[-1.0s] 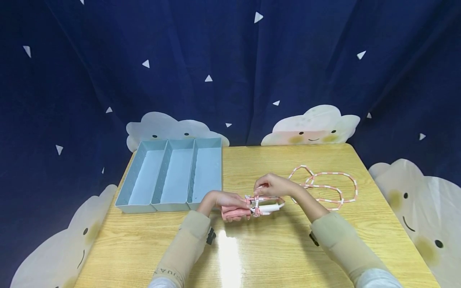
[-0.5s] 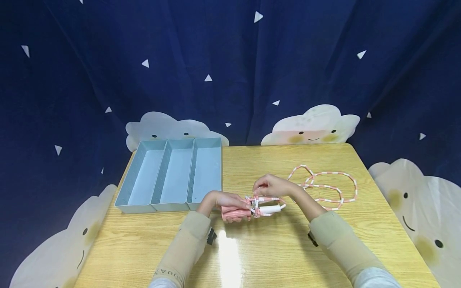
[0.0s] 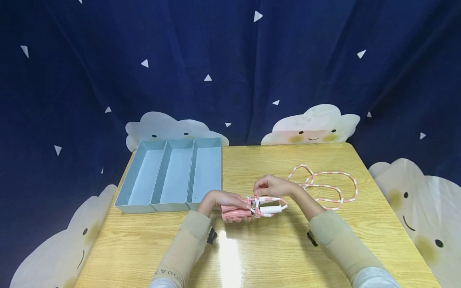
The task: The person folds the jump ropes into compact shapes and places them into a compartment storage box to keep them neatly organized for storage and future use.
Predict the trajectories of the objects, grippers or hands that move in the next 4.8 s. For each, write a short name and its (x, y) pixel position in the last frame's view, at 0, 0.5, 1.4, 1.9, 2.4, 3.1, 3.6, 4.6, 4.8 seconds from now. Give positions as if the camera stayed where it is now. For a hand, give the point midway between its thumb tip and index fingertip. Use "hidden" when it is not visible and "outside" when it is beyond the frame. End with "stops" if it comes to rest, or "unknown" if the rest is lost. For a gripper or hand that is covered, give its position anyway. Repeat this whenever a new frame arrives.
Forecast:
pink and white beaded jump rope: (256, 208) (257, 208) (255, 203) (253, 197) (252, 192) (251, 188) (250, 185) (246, 179) (246, 178)
left hand: (251, 214) (252, 215) (252, 210) (251, 204) (250, 200) (250, 196) (250, 193) (247, 188) (246, 187)
right hand: (257, 195) (260, 196) (258, 193) (265, 194) (262, 197) (262, 196) (263, 195) (265, 194) (267, 192)

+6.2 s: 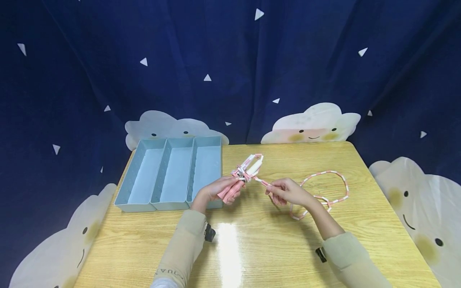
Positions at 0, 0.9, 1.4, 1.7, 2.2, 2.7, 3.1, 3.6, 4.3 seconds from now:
pink and white beaded jump rope: (243, 175) (246, 185) (248, 192) (250, 195) (253, 198) (255, 199) stops
left hand: (243, 184) (246, 193) (247, 199) (248, 203) (250, 205) (252, 207) stops
right hand: (270, 192) (269, 191) (268, 190) (268, 190) (266, 188) (263, 187) stops

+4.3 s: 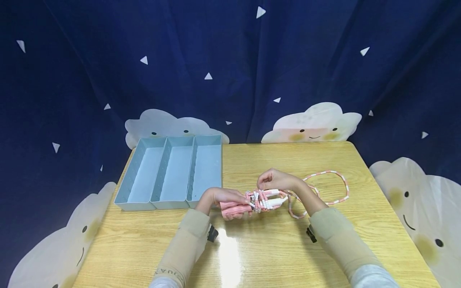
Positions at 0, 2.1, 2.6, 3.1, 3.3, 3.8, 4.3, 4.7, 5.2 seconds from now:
pink and white beaded jump rope: (256, 201) (254, 186) (253, 181) (251, 176) (251, 175) (250, 175) stops
left hand: (251, 209) (249, 195) (250, 191) (250, 187) stops

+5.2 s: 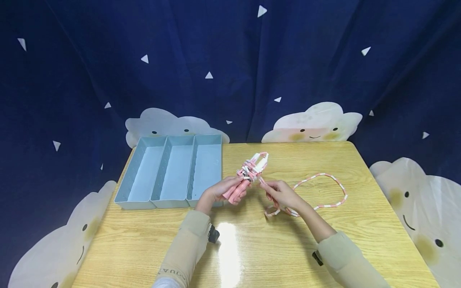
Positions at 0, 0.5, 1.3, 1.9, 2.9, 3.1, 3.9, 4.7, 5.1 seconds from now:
pink and white beaded jump rope: (249, 172) (247, 170) (245, 169) (247, 173) (250, 181) (250, 183) (251, 190) (252, 194) (254, 197)
left hand: (249, 183) (248, 181) (246, 179) (247, 183) (248, 192) (248, 193) (248, 199) (248, 202) (249, 205)

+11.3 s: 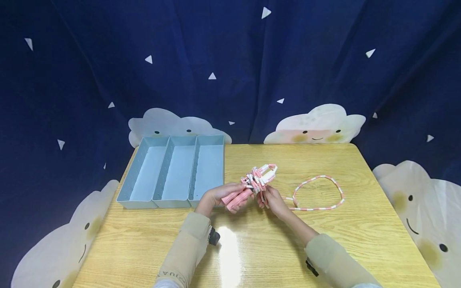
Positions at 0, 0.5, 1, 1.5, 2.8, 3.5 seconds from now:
pink and white beaded jump rope: (254, 182) (252, 178) (250, 174) (249, 173) (246, 167) (247, 169)
left hand: (250, 192) (250, 189) (249, 185) (249, 184) stops

